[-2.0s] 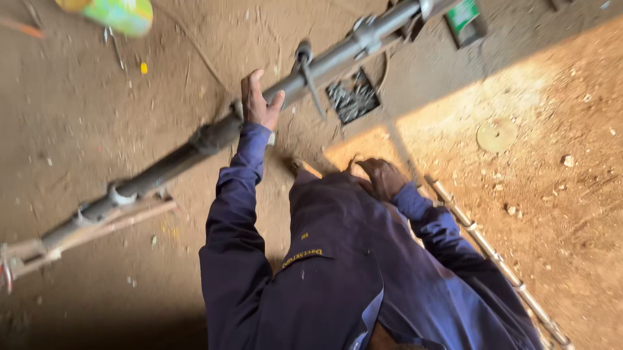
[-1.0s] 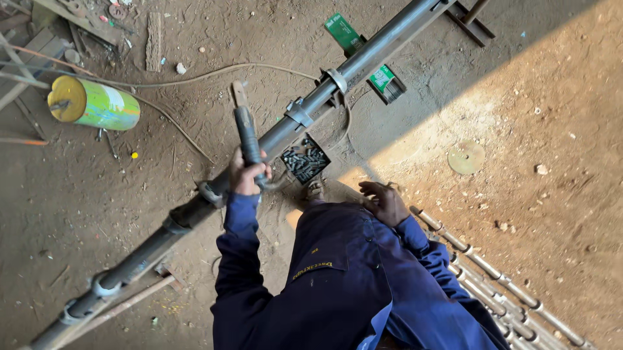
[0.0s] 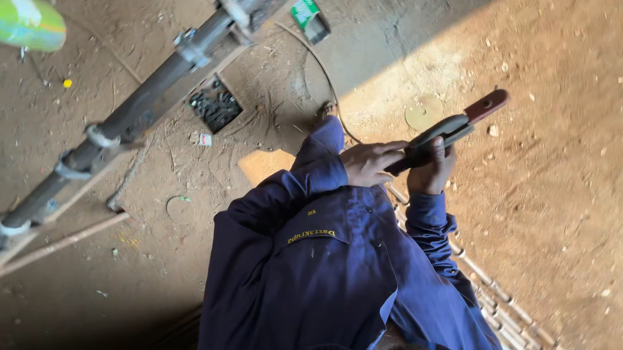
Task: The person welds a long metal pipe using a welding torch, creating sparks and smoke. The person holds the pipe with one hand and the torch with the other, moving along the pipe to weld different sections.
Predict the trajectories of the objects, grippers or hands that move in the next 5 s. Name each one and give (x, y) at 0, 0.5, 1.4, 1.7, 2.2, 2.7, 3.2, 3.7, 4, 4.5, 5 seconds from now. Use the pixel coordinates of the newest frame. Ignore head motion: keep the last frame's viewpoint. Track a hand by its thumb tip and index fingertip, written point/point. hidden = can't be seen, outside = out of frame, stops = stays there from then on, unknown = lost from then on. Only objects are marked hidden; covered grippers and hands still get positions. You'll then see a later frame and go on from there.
welding electrode holder with red tip: (445, 132) (480, 148) (522, 87) (539, 43) (507, 27) (486, 18) outside (533, 4) (528, 3) outside outside
thin welding rod: hidden hidden hidden hidden hidden hidden (324, 47) (361, 90) (382, 139) (387, 112) (479, 18)
long welding cable: (323, 73) (385, 81) (367, 40) (347, 21) (339, 18) (338, 23) (344, 18) (345, 18) (347, 19) (358, 8) (371, 2)
left hand: (389, 178)/(405, 151) (325, 83)/(317, 78) (313, 47)/(314, 62) (314, 37)/(313, 52) (320, 29)/(315, 41) (324, 28)/(320, 35) (332, 44)/(324, 55) (403, 116)/(403, 121) (395, 148)/(397, 149) (321, 106)/(327, 101) outside
right hand: (440, 140)/(435, 132) (462, 139)/(485, 143) (502, 86)/(528, 81) (521, 52)/(544, 39) (484, 38)/(509, 19) (467, 40)/outside (520, 6)/(524, 11) (521, 22)/(524, 5) (526, 19)/outside (523, 2)/outside outside

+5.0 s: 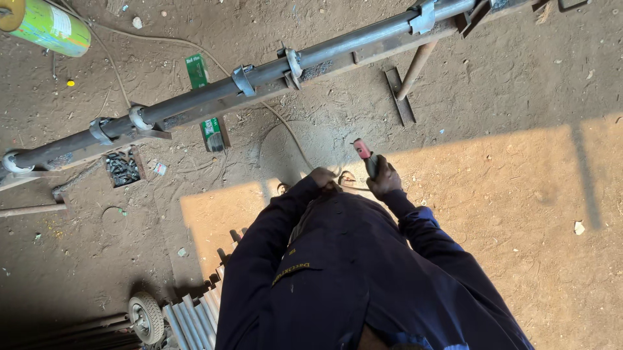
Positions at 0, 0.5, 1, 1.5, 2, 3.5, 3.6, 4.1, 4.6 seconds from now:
welding electrode holder with red tip: (370, 161) (389, 164) (384, 158) (382, 159) (369, 153) (359, 182) (353, 182) (302, 188) (245, 189)
thin welding rod: (333, 179) (313, 153) (288, 136) (291, 133) (276, 135) (290, 160) (284, 163) (230, 182) (168, 188)
long welding cable: (288, 128) (290, 128) (311, 158) (317, 169) (314, 163) (284, 131) (282, 131) (248, 136) (236, 150)
left hand: (338, 168)/(343, 163) (312, 161)/(318, 150) (298, 144)/(312, 124) (308, 141)/(319, 122) (300, 143)/(307, 127) (327, 215)/(326, 210) (322, 217)/(321, 215) (289, 229)/(293, 225) (233, 246)/(233, 242)
right hand: (365, 174)/(375, 146) (376, 175)/(388, 155) (385, 180)/(375, 158) (384, 180)/(374, 161) (371, 177)/(371, 148) (353, 205)/(363, 176) (347, 204)/(356, 176) (302, 213)/(310, 181) (249, 214)/(252, 183)

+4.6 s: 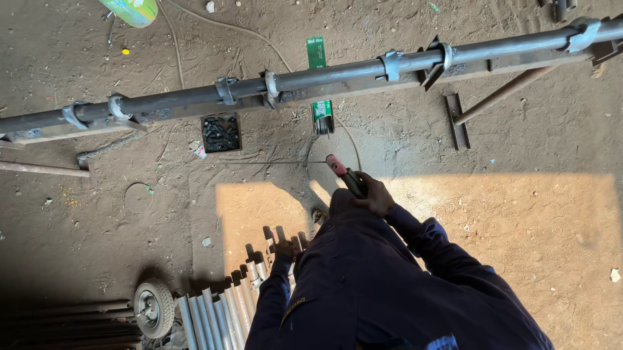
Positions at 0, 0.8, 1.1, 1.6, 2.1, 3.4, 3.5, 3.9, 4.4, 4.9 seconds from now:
welding electrode holder with red tip: (348, 177) (293, 169) (280, 163) (221, 162) (202, 145) (164, 195) (156, 192) (124, 191) (118, 214) (114, 231)
thin welding rod: (270, 162) (212, 178) (223, 155) (140, 131) (120, 86) (176, 104) (162, 97) (103, 83) (87, 128) (99, 152)
long welding cable: (349, 136) (340, 124) (295, 127) (228, 133) (245, 116) (165, 148) (158, 151) (128, 166) (125, 166) (110, 176)
left hand: (305, 237)/(304, 233) (309, 203)/(306, 205) (274, 191)/(268, 199) (181, 226)/(176, 234) (130, 161)/(110, 149) (132, 144)/(110, 111) (136, 164)/(122, 136) (142, 233)/(164, 212) (126, 259)/(149, 238) (98, 226)/(102, 214)
right hand: (350, 203)/(355, 173) (302, 189)/(302, 161) (285, 185)/(280, 161) (221, 180)/(222, 162) (197, 156)/(204, 142) (149, 202)/(171, 192) (141, 199)/(164, 187) (104, 205)/(132, 185) (104, 234)/(123, 213) (97, 245)/(126, 224)

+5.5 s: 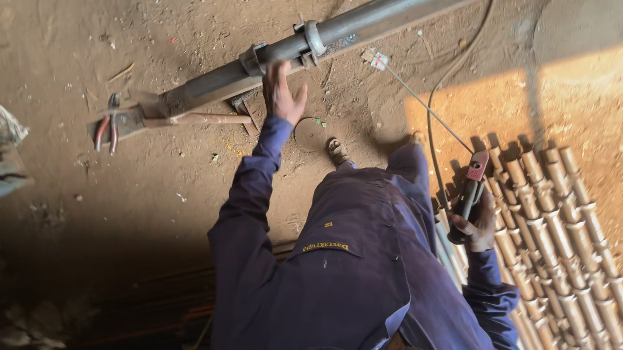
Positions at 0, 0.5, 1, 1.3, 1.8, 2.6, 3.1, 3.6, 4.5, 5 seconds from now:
welding electrode holder with red tip: (470, 192) (471, 180) (466, 165) (463, 148) (439, 140) (442, 145) (432, 153) (445, 161) (442, 174) (450, 186)
thin welding rod: (426, 107) (416, 97) (403, 83) (403, 69) (393, 72) (398, 76) (395, 82) (399, 81) (395, 95) (391, 95)
long welding cable: (443, 80) (464, 82) (475, 70) (495, 47) (526, 55) (543, 70) (532, 65) (509, 46) (494, 51) (467, 59)
left hand: (306, 84)/(289, 59) (317, 61)/(312, 17) (315, 55)/(313, 20) (320, 50)/(316, 17) (330, 47)/(325, 1) (325, 43)/outside (323, 47)/(321, 2) (324, 45)/(317, 6) (325, 47)/(319, 6) (329, 49)/outside
right hand: (452, 218)/(468, 183) (449, 207)/(470, 175) (443, 195)/(482, 153) (438, 184)/(492, 131) (423, 175)/(464, 130) (420, 177)/(452, 139) (414, 182)/(457, 139) (423, 190)/(464, 154) (418, 201)/(456, 166) (423, 211)/(468, 178)

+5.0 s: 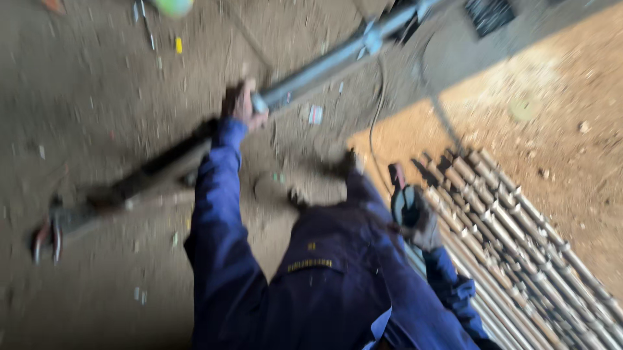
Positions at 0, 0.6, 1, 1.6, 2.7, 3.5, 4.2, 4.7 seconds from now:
welding electrode holder with red tip: (403, 197) (396, 191) (390, 194) (384, 190) (377, 182) (375, 181) (382, 178) (407, 185)
thin welding rod: (332, 134) (329, 135) (323, 139) (318, 138) (321, 138) (318, 135) (329, 134) (345, 121)
long welding cable: (381, 97) (370, 106) (376, 111) (379, 112) (419, 93) (423, 92) (419, 91) (415, 89)
left hand: (272, 110)/(256, 74) (264, 113)/(253, 85) (261, 114)/(252, 89) (259, 115)/(250, 91) (258, 115)/(246, 86) stops
right hand: (389, 225)/(414, 187) (384, 222)/(406, 177) (383, 225)/(399, 179) (380, 224)/(394, 178) (372, 215)/(385, 171) (370, 214)/(384, 170) (378, 212)/(395, 168) (396, 219)/(420, 173)

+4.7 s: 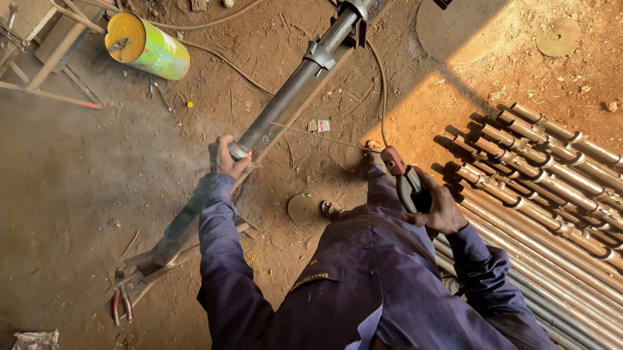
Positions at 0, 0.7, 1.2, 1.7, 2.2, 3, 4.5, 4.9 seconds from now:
welding electrode holder with red tip: (406, 182) (414, 77) (331, 10) outside outside (295, 1) (293, 4) outside
thin welding rod: (326, 138) (301, 48) outside (228, 21) (242, 64) (253, 82) (252, 70) (256, 31)
long welding cable: (384, 86) (397, 15) (377, 28) (321, 119) (351, 98) (355, 107) (354, 107) (351, 133)
left hand: (250, 155)/(232, 134) (250, 164)/(235, 144) (332, 136)/(326, 129) (338, 138)/(332, 148) (357, 109)/(356, 125) (366, 115)/(365, 131) (364, 113)/(364, 127) (364, 137)/(358, 153)
right hand: (403, 219)/(418, 165) (421, 113)/(412, 65) (356, 34)/(323, 19) outside outside (312, 3)/(286, 12) (309, 3)/(286, 12) (348, 19)/outside

